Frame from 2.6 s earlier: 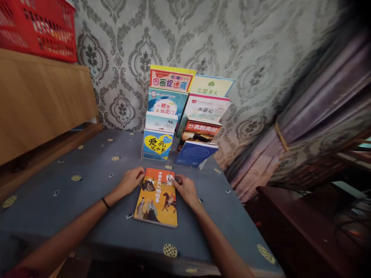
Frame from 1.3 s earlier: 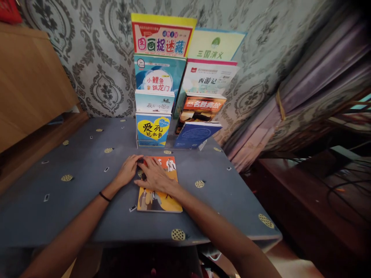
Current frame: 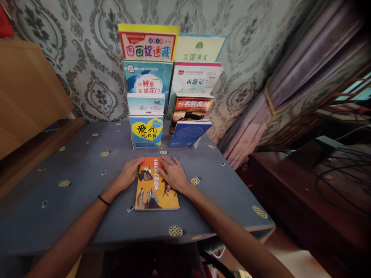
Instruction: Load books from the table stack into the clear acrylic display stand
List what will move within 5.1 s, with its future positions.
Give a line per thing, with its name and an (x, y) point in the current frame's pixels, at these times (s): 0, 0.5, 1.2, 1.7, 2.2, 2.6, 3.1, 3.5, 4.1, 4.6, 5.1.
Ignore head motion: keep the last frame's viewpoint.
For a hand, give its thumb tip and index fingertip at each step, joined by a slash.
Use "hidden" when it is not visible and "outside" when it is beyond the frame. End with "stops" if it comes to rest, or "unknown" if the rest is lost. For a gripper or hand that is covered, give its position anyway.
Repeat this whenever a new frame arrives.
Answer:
left hand: (137, 167)/(146, 160) (145, 165)/(148, 160) (163, 163)/(168, 161) (165, 166)/(172, 163) (166, 170)/(171, 167) (167, 178)/(173, 173) (169, 188)/(177, 183) (168, 194)/(178, 190) (167, 204)/(179, 204) (160, 205)/(177, 211) (163, 205)/(175, 213)
right hand: (158, 168)/(157, 161) (171, 158)/(165, 156) (171, 157)/(165, 156) (170, 158)/(164, 156) (170, 158)/(164, 156) (170, 158)/(165, 157) (169, 160)/(164, 157) (169, 160)/(164, 158) (169, 161)/(164, 159) (171, 189)/(165, 174) (175, 211)/(170, 179)

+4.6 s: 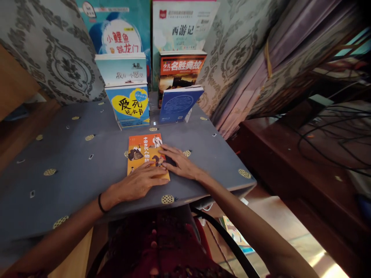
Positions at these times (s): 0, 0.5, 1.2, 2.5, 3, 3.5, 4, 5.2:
left hand: (153, 180)/(169, 183) (155, 180)/(167, 185) (152, 183)/(167, 182) (125, 193)/(140, 184) (127, 191)/(140, 185) (123, 180)/(134, 174) (133, 163)/(134, 151) (135, 153)/(132, 144)
right hand: (162, 164)/(156, 151) (167, 183)/(160, 155) (166, 183)/(160, 156) (165, 181)/(158, 160) (138, 166)/(143, 141) (141, 162)/(149, 143) (142, 162)/(148, 143) (143, 160)/(149, 144)

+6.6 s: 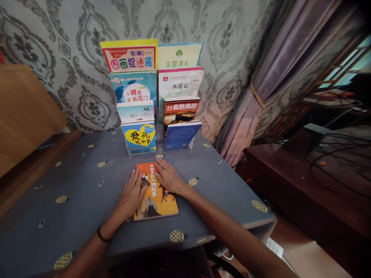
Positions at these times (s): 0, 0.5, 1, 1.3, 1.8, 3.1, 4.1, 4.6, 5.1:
orange illustrated paperback book: (154, 190) (154, 190) (154, 190) (154, 190) (155, 191) (155, 179) (153, 190) (153, 174) (151, 158)
left hand: (145, 185)/(143, 172) (161, 208)/(165, 183) (161, 229)/(176, 222) (151, 237)/(160, 206) (141, 191)/(138, 175) (137, 195)/(158, 187) (140, 205)/(159, 198) (139, 186)/(145, 176) (135, 161)/(141, 157)
right hand: (155, 173)/(153, 163) (159, 167)/(155, 160) (157, 169)/(154, 161) (158, 175)/(157, 164) (160, 180)/(161, 169) (167, 162)/(162, 155) (148, 180)/(145, 170) (177, 159)/(166, 161) (163, 161)/(161, 154)

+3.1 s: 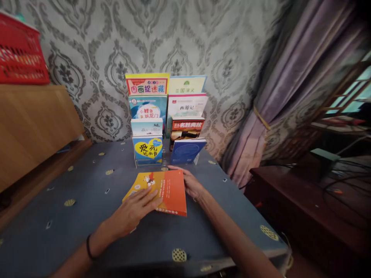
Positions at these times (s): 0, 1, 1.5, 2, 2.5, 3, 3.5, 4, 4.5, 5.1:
orange illustrated paperback book: (159, 192) (157, 204) (158, 186) (157, 170) (151, 176) (152, 176) (179, 170) (184, 164) (185, 156) (187, 142)
left hand: (141, 206)/(162, 200) (143, 218)/(162, 213) (144, 197)/(151, 187) (143, 171)/(147, 169) (139, 174)/(143, 172) (141, 176)/(141, 176) (167, 172)/(165, 173) (173, 163)/(173, 162) (173, 156)/(173, 156) (176, 143)/(174, 143)
right hand: (171, 176)/(167, 169) (152, 192)/(150, 183) (181, 173)/(171, 175) (168, 174)/(166, 167) (164, 187)/(163, 185) (169, 188)/(164, 179) (191, 178)/(189, 171) (198, 170)/(197, 164) (197, 160)/(196, 155) (198, 147)/(197, 140)

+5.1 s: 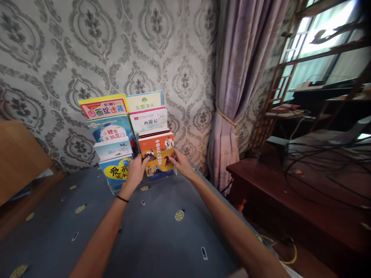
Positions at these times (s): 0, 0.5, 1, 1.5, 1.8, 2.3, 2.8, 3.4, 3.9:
orange illustrated paperback book: (158, 154) (158, 152) (160, 158) (160, 163) (161, 162) stops
left hand: (147, 157)/(146, 158) (148, 155)/(146, 154) (149, 160)/(148, 159) (150, 164)/(146, 165) (150, 165)/(147, 164) (150, 165)/(147, 164) (151, 165)/(148, 166) (150, 165)/(148, 163) (147, 165)/(143, 151)
right hand: (169, 157)/(168, 150) (170, 155)/(168, 147) (171, 160)/(170, 154) (170, 165)/(170, 161) (171, 162)/(170, 158) (172, 162)/(170, 159) (171, 160)/(171, 156) (172, 161)/(171, 157) (169, 153)/(171, 143)

